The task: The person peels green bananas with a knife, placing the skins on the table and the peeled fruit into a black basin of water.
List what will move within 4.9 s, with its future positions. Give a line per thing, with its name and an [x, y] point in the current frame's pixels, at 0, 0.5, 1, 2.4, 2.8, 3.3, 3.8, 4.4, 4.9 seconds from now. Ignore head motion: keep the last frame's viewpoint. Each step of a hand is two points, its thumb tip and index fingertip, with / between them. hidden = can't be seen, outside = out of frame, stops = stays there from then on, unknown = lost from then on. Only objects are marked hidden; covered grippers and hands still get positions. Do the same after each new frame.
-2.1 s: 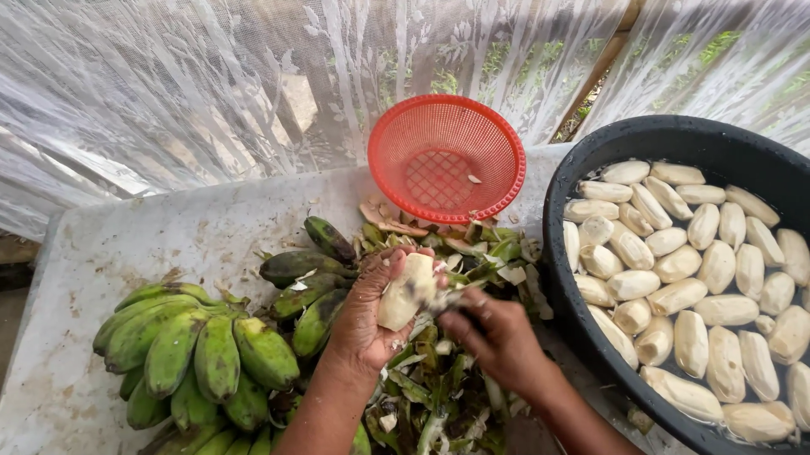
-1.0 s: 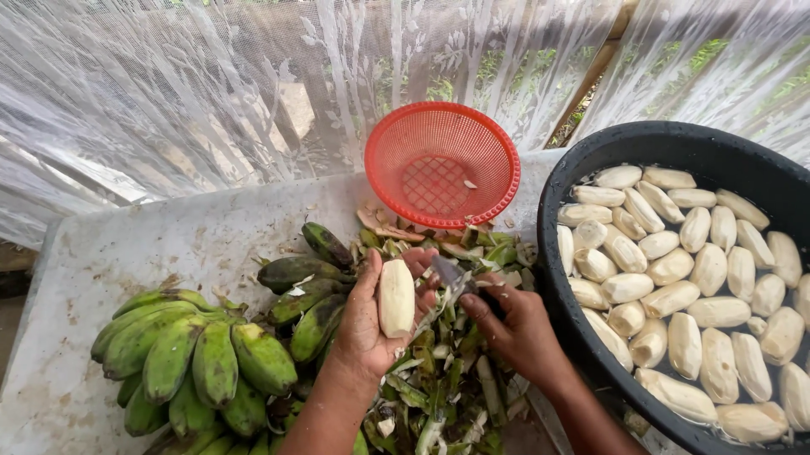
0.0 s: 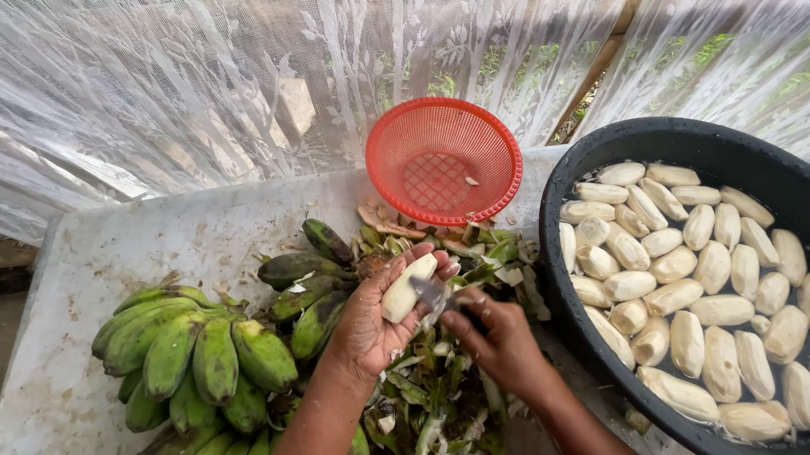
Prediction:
kitchen knife: [449, 303] [477, 287] [450, 340] [466, 235] [481, 221] [442, 223] [539, 336] [559, 332] [516, 316]
peeled banana: [408, 288] [414, 293] [410, 293] [628, 270] stops
single green banana: [328, 240] [328, 240] [328, 240] [346, 231] [398, 248] [421, 255] [472, 325] [473, 297] [440, 274]
dark green banana bunch: [311, 293] [311, 293] [311, 293] [345, 321] [363, 317] [359, 324] [349, 320] [325, 302] [325, 302]
left hand: [395, 256]/[428, 249] [401, 256]/[424, 239] [398, 257]/[416, 238] [348, 306]/[337, 267] [360, 332]/[357, 271] [353, 330]/[355, 270] [346, 304]/[342, 259] [485, 317]/[469, 298] [466, 295]/[453, 257]
right hand: [446, 318]/[446, 319] [473, 299]/[474, 310] [448, 349]/[447, 339] [454, 266]/[446, 245] [426, 266]/[433, 239] [405, 279]/[405, 233] [482, 347]/[501, 324] [499, 344]/[506, 311] [510, 324]/[501, 285]

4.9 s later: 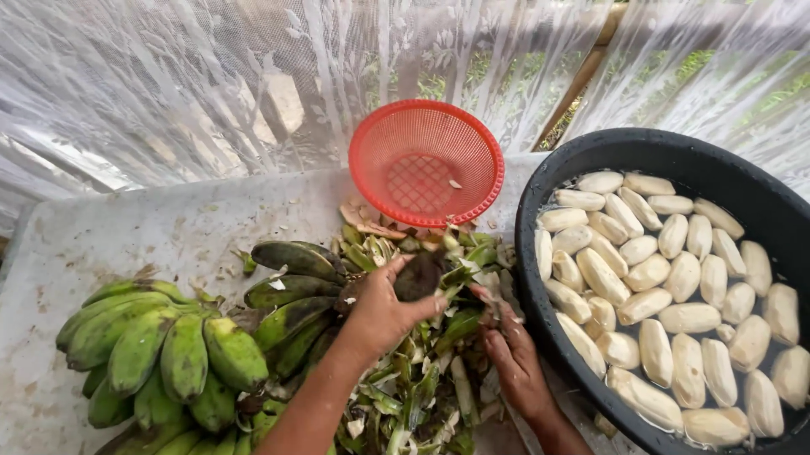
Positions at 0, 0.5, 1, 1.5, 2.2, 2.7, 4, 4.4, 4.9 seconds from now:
kitchen knife: [496, 322] [471, 338] [463, 340] [449, 318] [470, 337] [423, 333] [485, 322] [480, 336] [442, 348]
single green banana: [419, 279] [429, 294] [431, 303] [422, 308] [370, 281] [398, 281] [398, 290] [401, 284] [395, 283]
left hand: [445, 301]/[435, 263] [448, 335]/[440, 289] [445, 351]/[449, 290] [440, 337]/[416, 287] [357, 252]/[379, 258] [367, 276]/[400, 267] [379, 273]/[405, 266] [369, 256]/[408, 240] [364, 258]/[400, 250]
right hand: [489, 331]/[482, 292] [454, 345]/[450, 289] [453, 352]/[460, 284] [444, 302]/[439, 287] [491, 289]/[423, 297] [403, 343]/[429, 267] [507, 297]/[465, 272] [494, 306]/[471, 262] [428, 362]/[427, 289]

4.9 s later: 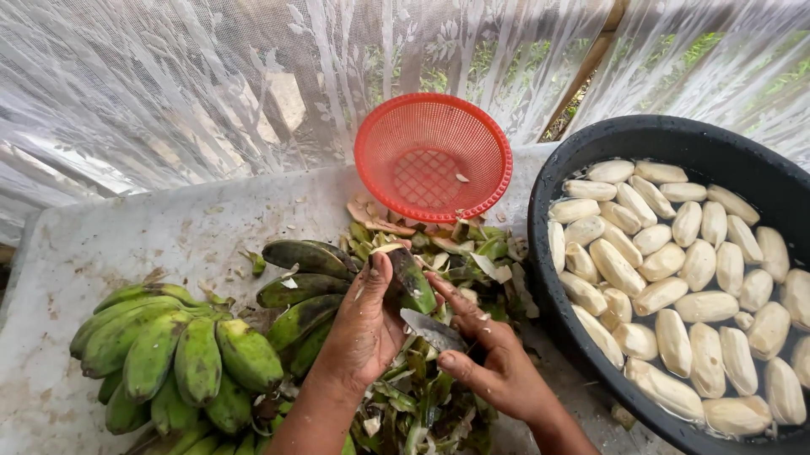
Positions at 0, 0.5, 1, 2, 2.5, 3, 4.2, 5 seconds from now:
kitchen knife: [456, 345] [457, 328] [459, 305] [440, 313] [428, 317] [472, 311] [447, 322] [443, 322]
left hand: [374, 256]/[409, 246] [381, 255]/[405, 239] [394, 264]/[413, 246] [379, 262]/[402, 242] [391, 282]/[401, 257] [377, 260]/[413, 246] [382, 266]/[400, 249] [397, 272]/[404, 243]
right hand: [442, 359]/[439, 285] [434, 347]/[433, 280] [450, 314]/[446, 284] [426, 325]/[433, 262] [430, 311]/[431, 268] [475, 281]/[450, 284] [438, 327]/[435, 292] [438, 315]/[432, 277]

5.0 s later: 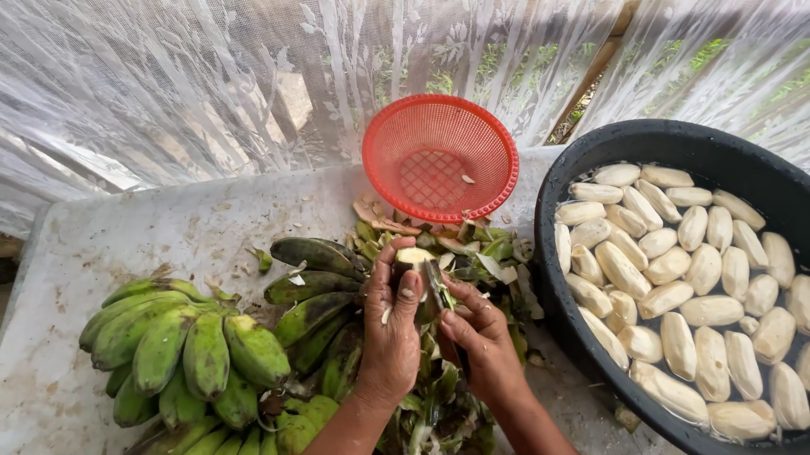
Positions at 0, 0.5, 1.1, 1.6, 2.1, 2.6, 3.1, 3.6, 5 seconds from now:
kitchen knife: [451, 322] [479, 323] [490, 316] [460, 323] [450, 326] [465, 322] [451, 339] [454, 329] [463, 313]
single green banana: [416, 278] [422, 283] [379, 259] [397, 270] [407, 276] [421, 280] [414, 276] [413, 278] [430, 273]
left hand: [407, 271]/[413, 243] [395, 268]/[419, 238] [339, 247]/[367, 220] [376, 255]/[393, 232] [380, 261]/[401, 244] [413, 275]/[423, 244] [390, 262]/[400, 242] [387, 264]/[411, 246] [438, 287]/[440, 245]
right hand: [445, 315]/[439, 277] [492, 291]/[460, 301] [487, 306]/[472, 278] [447, 333]/[465, 267] [434, 343]/[435, 291] [479, 311]/[461, 302] [441, 351]/[448, 280] [439, 345]/[443, 289] [461, 311]/[449, 257]

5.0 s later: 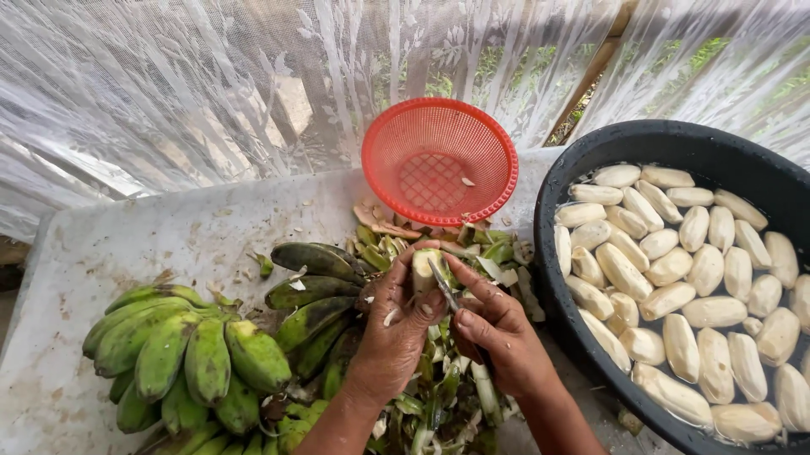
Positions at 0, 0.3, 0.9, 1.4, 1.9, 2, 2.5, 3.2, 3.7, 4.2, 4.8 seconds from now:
kitchen knife: [461, 316] [469, 310] [488, 324] [490, 331] [457, 333] [461, 327] [476, 327] [473, 316] [494, 324] stops
single green banana: [427, 276] [437, 283] [429, 281] [386, 264] [410, 275] [412, 276] [424, 279] [430, 271] [441, 289] [447, 287] [440, 298]
left hand: [435, 290]/[436, 248] [455, 300]/[442, 255] [416, 278]/[433, 246] [353, 259]/[377, 238] [389, 268]/[405, 252] [394, 269]/[407, 253] [407, 270]/[418, 242] [429, 284]/[429, 240] [430, 285]/[447, 250] [449, 300]/[452, 260] [444, 316]/[451, 267]
right hand: [458, 313]/[446, 260] [471, 302]/[458, 266] [506, 290]/[460, 276] [496, 311]/[460, 291] [440, 355]/[446, 281] [445, 350]/[442, 286] [488, 328]/[466, 298] [468, 316]/[459, 275] [513, 317]/[486, 299] [487, 321]/[472, 274] [504, 307]/[481, 290]

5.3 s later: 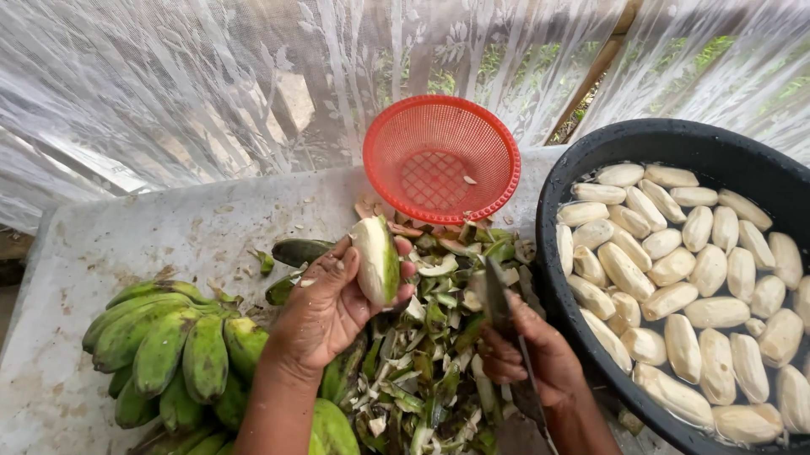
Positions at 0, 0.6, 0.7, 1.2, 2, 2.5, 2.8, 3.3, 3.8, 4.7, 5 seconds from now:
kitchen knife: [510, 336] [446, 337] [443, 330] [449, 321] [455, 309] [463, 320] [480, 328] [464, 321] [471, 325] [479, 327] [497, 331]
single green banana: [376, 260] [396, 262] [398, 267] [404, 267] [416, 269] [418, 274] [425, 280] [428, 281] [429, 277] [417, 272] [380, 251]
left hand: [359, 252]/[393, 231] [377, 253]/[390, 232] [383, 257]/[396, 237] [386, 262]/[401, 239] [419, 289]/[412, 234] [418, 289]/[413, 238] [418, 292]/[421, 239] [447, 304]/[442, 246] [425, 285]/[408, 223] [406, 275]/[400, 231] [353, 246]/[370, 224]
right hand: [526, 318]/[481, 290] [428, 356]/[438, 283] [423, 350]/[431, 280] [433, 337]/[433, 289] [454, 317]/[448, 270] [477, 305]/[448, 295] [495, 313]/[456, 303] [460, 326]/[458, 268] [473, 327]/[453, 273] [502, 312]/[458, 282] [490, 347]/[489, 275]

